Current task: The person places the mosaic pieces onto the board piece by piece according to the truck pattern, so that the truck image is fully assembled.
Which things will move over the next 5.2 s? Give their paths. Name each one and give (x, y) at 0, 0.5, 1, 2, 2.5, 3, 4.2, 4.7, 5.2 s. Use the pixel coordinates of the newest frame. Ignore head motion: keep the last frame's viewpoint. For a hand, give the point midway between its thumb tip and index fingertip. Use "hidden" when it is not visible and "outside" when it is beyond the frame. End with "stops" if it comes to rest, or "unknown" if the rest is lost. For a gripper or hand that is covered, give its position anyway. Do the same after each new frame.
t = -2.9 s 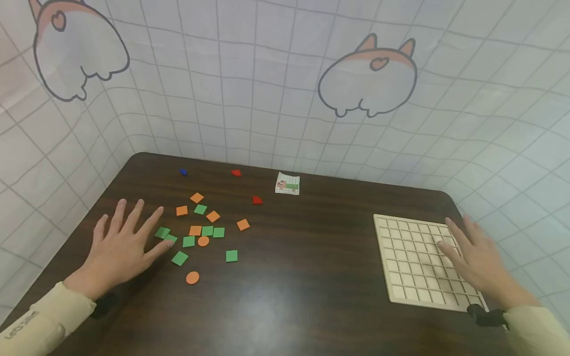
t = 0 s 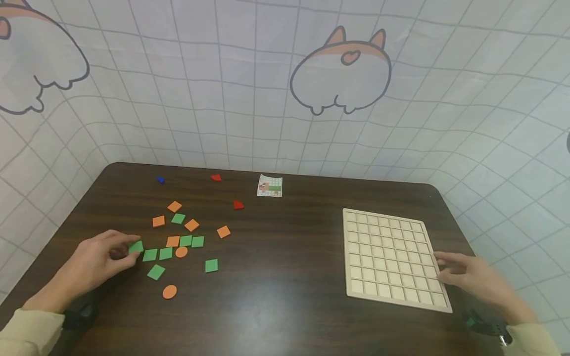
wooden grid board: (394, 258) (382, 256) (365, 256) (328, 250) (312, 250) (302, 252) (290, 254) stops
green square tile: (135, 247) (148, 239) (167, 234) (196, 236) (214, 235) (238, 233) (291, 236) (310, 239) (319, 242)
left hand: (144, 246) (156, 239) (173, 235) (202, 236) (218, 235) (242, 233) (294, 235) (312, 237) (320, 241)
right hand: (428, 260) (417, 260) (401, 258) (368, 250) (353, 251) (344, 254) (334, 258) stops

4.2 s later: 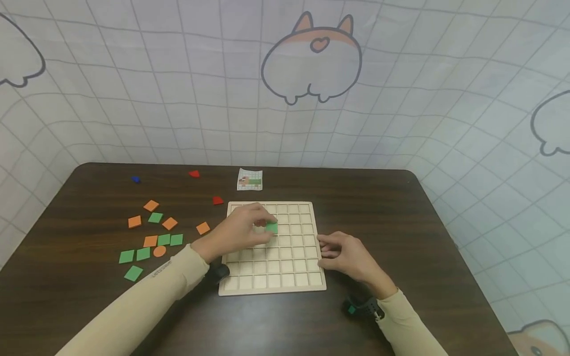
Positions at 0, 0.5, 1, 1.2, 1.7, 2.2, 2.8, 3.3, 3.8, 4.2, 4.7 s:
green square tile: (271, 228) (290, 230) (299, 233) (302, 233) (306, 233) (305, 235) stops
left hand: (274, 227) (293, 228) (301, 232) (304, 233) (307, 232) (307, 232) (309, 236) (308, 235) (279, 226) (223, 221) (164, 232)

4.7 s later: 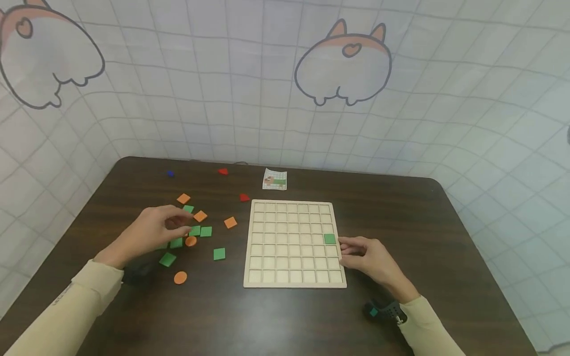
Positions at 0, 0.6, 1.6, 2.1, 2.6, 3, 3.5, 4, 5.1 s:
green square tile: (162, 244) (162, 244) (160, 238) (182, 229) (225, 218) (249, 220) (276, 226) (299, 231) (329, 247)
left hand: (196, 224) (172, 241) (170, 237) (190, 229) (230, 220) (253, 220) (281, 227) (303, 232) (334, 245)

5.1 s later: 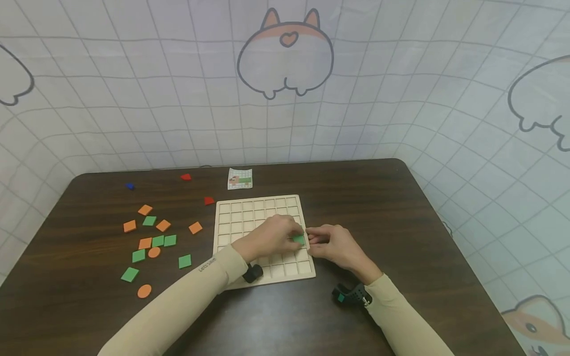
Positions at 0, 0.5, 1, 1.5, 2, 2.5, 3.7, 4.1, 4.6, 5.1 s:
left hand: (301, 237) (304, 239) (297, 237) (264, 224) (213, 222) (173, 224) (144, 250) (144, 251) (143, 254) (141, 253)

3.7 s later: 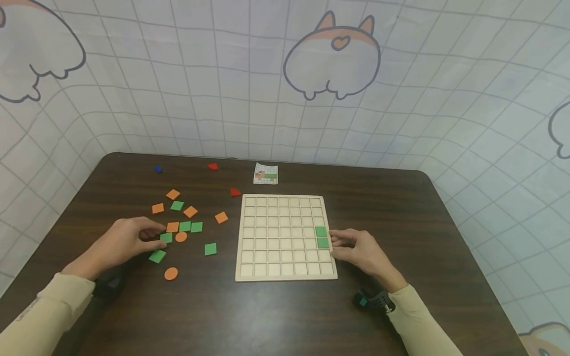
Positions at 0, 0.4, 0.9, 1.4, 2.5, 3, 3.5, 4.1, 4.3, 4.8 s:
green square tile: (166, 238) (166, 237) (165, 239) (164, 238) (187, 222) (215, 219) (247, 217) (279, 225) (291, 226) (306, 229)
left hand: (172, 237) (172, 237) (171, 240) (169, 239) (190, 225) (215, 221) (247, 219) (277, 224) (289, 226) (305, 228)

